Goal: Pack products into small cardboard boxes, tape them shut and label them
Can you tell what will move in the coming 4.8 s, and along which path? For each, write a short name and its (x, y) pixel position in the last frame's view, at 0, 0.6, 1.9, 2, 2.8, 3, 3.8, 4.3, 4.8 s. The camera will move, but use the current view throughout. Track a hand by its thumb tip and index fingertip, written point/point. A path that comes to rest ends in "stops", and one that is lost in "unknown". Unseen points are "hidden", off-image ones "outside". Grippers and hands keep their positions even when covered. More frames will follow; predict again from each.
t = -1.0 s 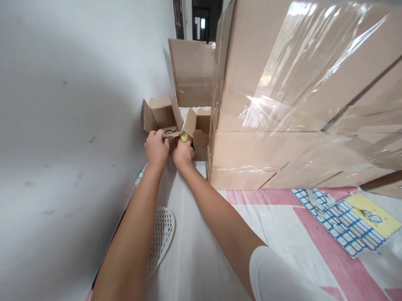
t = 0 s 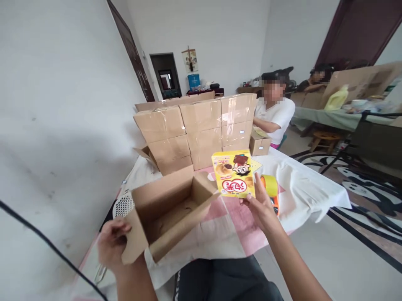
small cardboard box: (144, 187) (199, 217) (198, 219) (198, 219) (210, 211) (209, 212) (212, 214) (211, 208) (207, 202)
yellow snack box: (233, 174) (202, 212) (202, 217) (203, 217) hidden hidden hidden hidden hidden
right hand: (248, 190)/(254, 171) (223, 209)/(216, 205) (220, 213)/(217, 211) (219, 216)/(217, 210) (245, 197)/(230, 187) (234, 202)/(237, 180) (234, 194)/(228, 190) (269, 186)/(279, 178) (262, 189)/(266, 190)

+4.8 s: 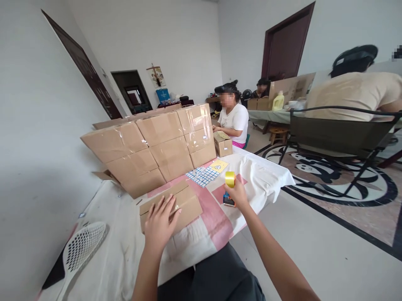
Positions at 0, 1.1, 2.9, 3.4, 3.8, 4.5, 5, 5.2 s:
tape dispenser with yellow roll: (230, 188) (228, 214) (233, 204) (227, 188) stops
strip of clear tape: hidden hidden (195, 226) (198, 216) (177, 225) (164, 192) (164, 197) (163, 196)
left hand: (177, 210)/(176, 200) (225, 225)/(224, 218) (172, 240)/(175, 232) (171, 227)/(166, 213) (178, 231)/(171, 213) (157, 204)/(151, 189) (154, 214)/(151, 195) (155, 214)/(151, 196)
right hand: (224, 185)/(228, 185) (236, 202)/(227, 212) (237, 179)/(231, 189) (223, 189)/(221, 191) (179, 222)/(180, 220) (169, 192)/(174, 195) (165, 188)/(166, 191) (165, 184)/(168, 188)

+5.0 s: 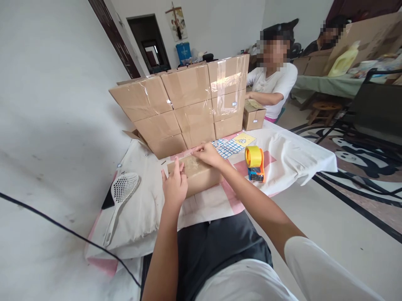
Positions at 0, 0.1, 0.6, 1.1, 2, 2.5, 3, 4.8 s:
small cardboard box: (193, 175) (194, 174) (194, 174) (195, 174) (195, 174) (196, 171) (197, 165) hidden
left hand: (181, 175)/(178, 158) (181, 175)/(178, 158) (182, 175)/(177, 158) (188, 172)/(179, 158) (194, 175)/(195, 167) (209, 174)/(207, 165) (204, 179)/(202, 175) unknown
right hand: (192, 153)/(192, 157) (192, 149)/(195, 153) (190, 158)/(192, 160) (193, 155)/(192, 158) (190, 156)/(199, 148) (205, 149)/(206, 152) (219, 152)/(215, 156) (247, 142)/(246, 142)

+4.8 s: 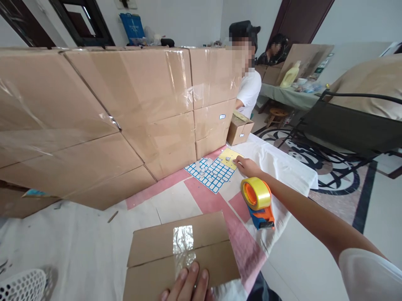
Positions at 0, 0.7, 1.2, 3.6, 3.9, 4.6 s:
small cardboard box: hidden (180, 260) (174, 261) (155, 245) (184, 195) (274, 163)
strip of clear tape: (183, 249) (183, 249) (183, 249) (183, 249) (215, 189) hidden
small blue-edged label sticker: hidden (239, 158) (243, 217) (201, 239) hidden hidden
right hand: (237, 163)/(235, 164) (235, 156)/(241, 157) (248, 211)/(249, 212) (220, 292)/(202, 245) (256, 245)/(252, 202) (285, 193)/(304, 180)

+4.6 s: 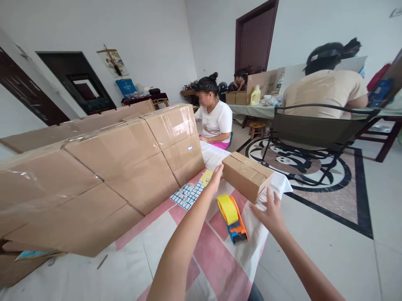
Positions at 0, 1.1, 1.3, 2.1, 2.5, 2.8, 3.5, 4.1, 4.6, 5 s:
small cardboard box: (247, 176) (212, 151) stops
small cardboard box: (22, 266) (22, 266) (22, 266) outside outside outside outside outside outside outside
blue and yellow snack packet: (30, 255) (30, 255) (30, 255) (22, 258) outside outside outside outside outside hidden
left hand: (223, 165)/(225, 164) (106, 298)/outside outside outside outside unknown
right hand: (251, 203)/(266, 187) (196, 158)/(204, 156) (153, 215)/(156, 216) (26, 270)/(24, 266) (100, 287)/(105, 289) unknown

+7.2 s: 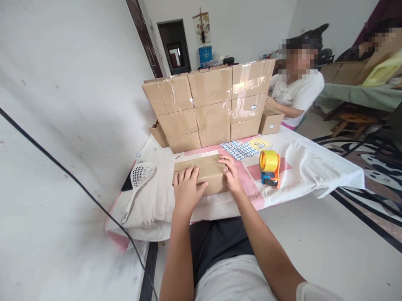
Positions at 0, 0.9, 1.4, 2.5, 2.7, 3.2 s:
tape dispenser with yellow roll: (270, 168) (268, 168) (251, 184) (260, 186) (261, 184) (257, 175)
left hand: (205, 183)/(200, 168) (211, 180)/(202, 169) (244, 191)/(236, 172) (255, 204)/(251, 190) (255, 204)/(256, 203) (253, 201)/(252, 210)
right hand: (223, 168)/(217, 163) (262, 162)/(271, 158) (256, 178)/(252, 176) (284, 174)/(262, 171) (283, 179)/(258, 177) (276, 164)/(262, 169)

